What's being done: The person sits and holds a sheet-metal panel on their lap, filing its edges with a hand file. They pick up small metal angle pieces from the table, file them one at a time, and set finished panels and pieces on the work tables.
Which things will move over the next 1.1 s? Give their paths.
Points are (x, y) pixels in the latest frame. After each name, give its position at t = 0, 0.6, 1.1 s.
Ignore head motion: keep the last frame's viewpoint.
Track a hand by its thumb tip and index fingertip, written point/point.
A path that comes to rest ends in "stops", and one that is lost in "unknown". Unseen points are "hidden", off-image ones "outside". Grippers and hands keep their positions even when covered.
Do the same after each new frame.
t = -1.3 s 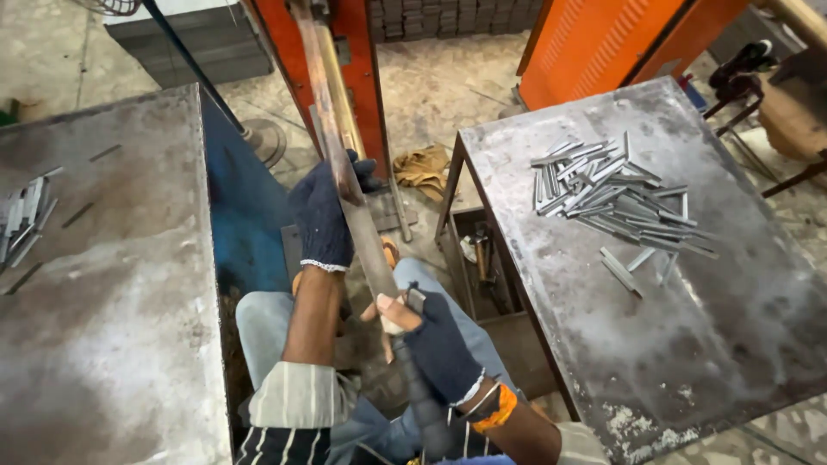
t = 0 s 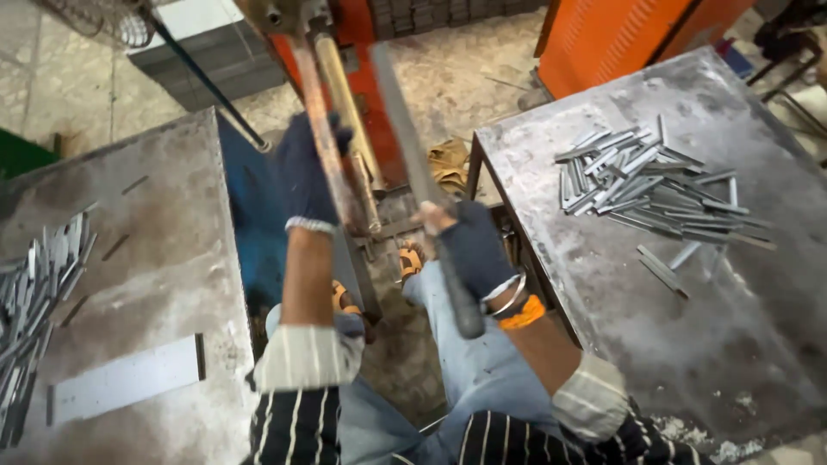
flat hand file with black handle: (425, 191) (574, 334) (557, 226)
left hand: (310, 127)/(322, 116) (388, 316)/(393, 323) (381, 312)/(387, 309)
right hand: (427, 212)/(419, 217) (586, 296)/(596, 293) (562, 255)/(579, 247)

